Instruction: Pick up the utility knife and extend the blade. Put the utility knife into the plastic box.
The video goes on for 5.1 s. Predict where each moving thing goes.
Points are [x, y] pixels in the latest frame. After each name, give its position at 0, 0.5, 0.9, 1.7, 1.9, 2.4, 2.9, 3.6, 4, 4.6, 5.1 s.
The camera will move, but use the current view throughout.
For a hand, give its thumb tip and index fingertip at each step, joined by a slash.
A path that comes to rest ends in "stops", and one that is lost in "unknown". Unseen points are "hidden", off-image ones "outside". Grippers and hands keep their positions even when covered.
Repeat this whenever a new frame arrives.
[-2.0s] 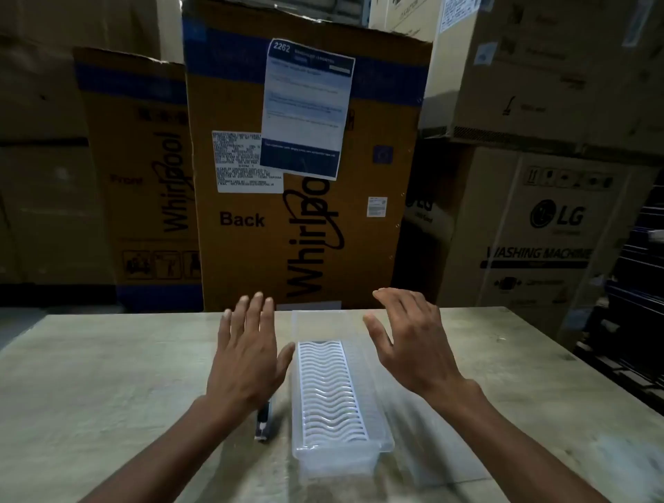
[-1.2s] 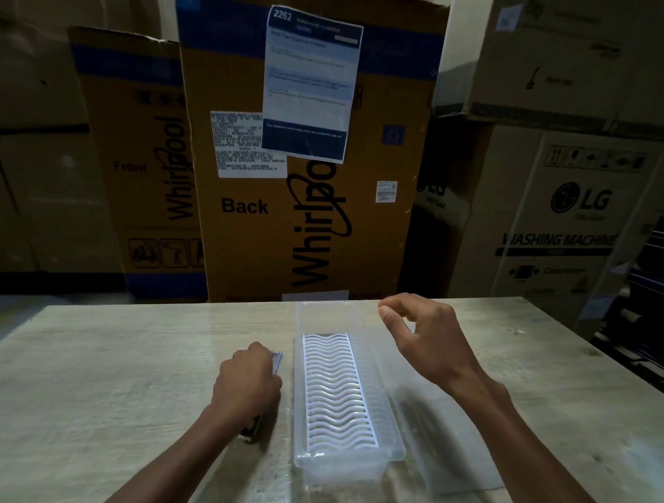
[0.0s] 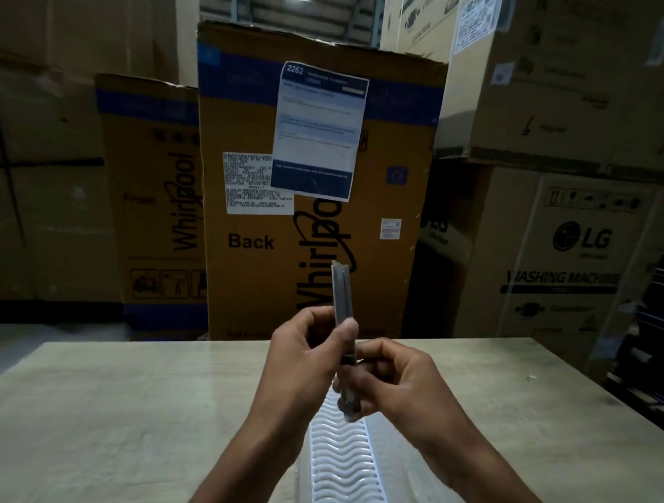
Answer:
metal utility knife with black slider: [345, 340] [367, 344] [385, 366] [411, 364] [418, 364] [423, 364] [416, 362] [386, 367] [345, 337] [342, 336] [348, 366]
left hand: [351, 324]/[351, 312] [368, 337]/[374, 332] [386, 356]/[384, 363] [394, 346]/[414, 374] [399, 349]/[419, 377] [403, 352]/[423, 379] [398, 347]/[415, 373] [372, 328]/[398, 347] [334, 310]/[364, 301] [331, 318]/[342, 304] [338, 315]/[320, 294]
right hand: [340, 370]/[340, 355] [364, 366]/[369, 313] [378, 379]/[381, 299] [417, 355]/[425, 276] [425, 351]/[433, 273] [429, 347]/[439, 270] [419, 350]/[425, 275] [408, 340]/[412, 279] [364, 370]/[369, 348] [341, 392]/[341, 351] [339, 399]/[344, 375]

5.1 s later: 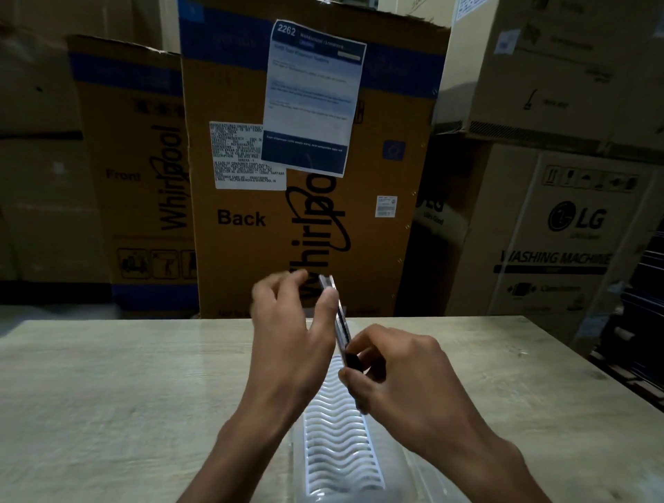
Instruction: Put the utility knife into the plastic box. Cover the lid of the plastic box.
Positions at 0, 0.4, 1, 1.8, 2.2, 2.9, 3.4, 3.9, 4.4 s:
metal utility knife with black slider: [343, 340] [331, 396] [320, 392] [327, 419] stops
translucent plastic lid: [436, 482] [436, 482] [436, 482] [436, 482] [434, 428] [356, 401] [339, 398] stops
left hand: [332, 288]/[314, 267] [314, 294]/[274, 241] [313, 296]/[280, 254] [314, 315]/[299, 283] [305, 369]/[302, 345] [308, 337]/[307, 346] [307, 355]/[297, 344] [304, 361]/[295, 334] [308, 358]/[304, 331]
right hand: [333, 373]/[338, 350] [337, 415]/[343, 411] [333, 415]/[331, 400] [385, 389]/[401, 367] [383, 414]/[400, 379] [330, 353]/[356, 328] [356, 358]/[369, 350] [356, 365]/[365, 346] [341, 345]/[349, 321]

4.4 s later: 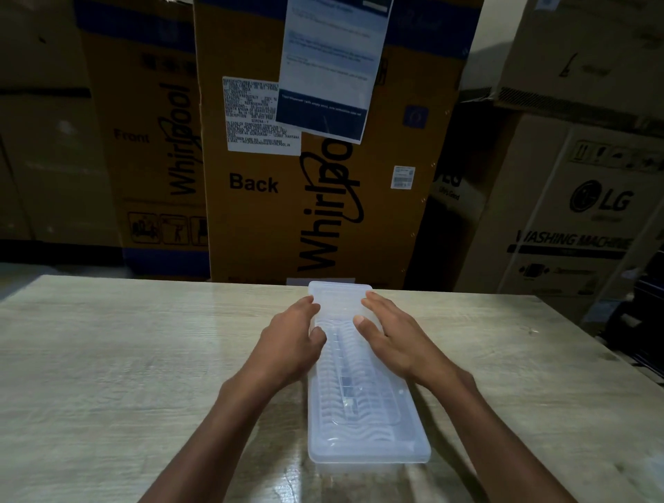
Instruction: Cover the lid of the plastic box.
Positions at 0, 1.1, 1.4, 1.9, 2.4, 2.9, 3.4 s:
left hand: [322, 324]/[317, 298] [329, 310]/[321, 291] [327, 310]/[321, 294] [345, 338]/[341, 319] [343, 352]/[339, 327] [343, 350]/[343, 331] [343, 343]/[346, 325]
right hand: [355, 313]/[362, 290] [344, 310]/[359, 290] [345, 309]/[357, 289] [346, 313]/[348, 308] [345, 343]/[346, 319] [352, 373]/[343, 359] [353, 354]/[346, 349]

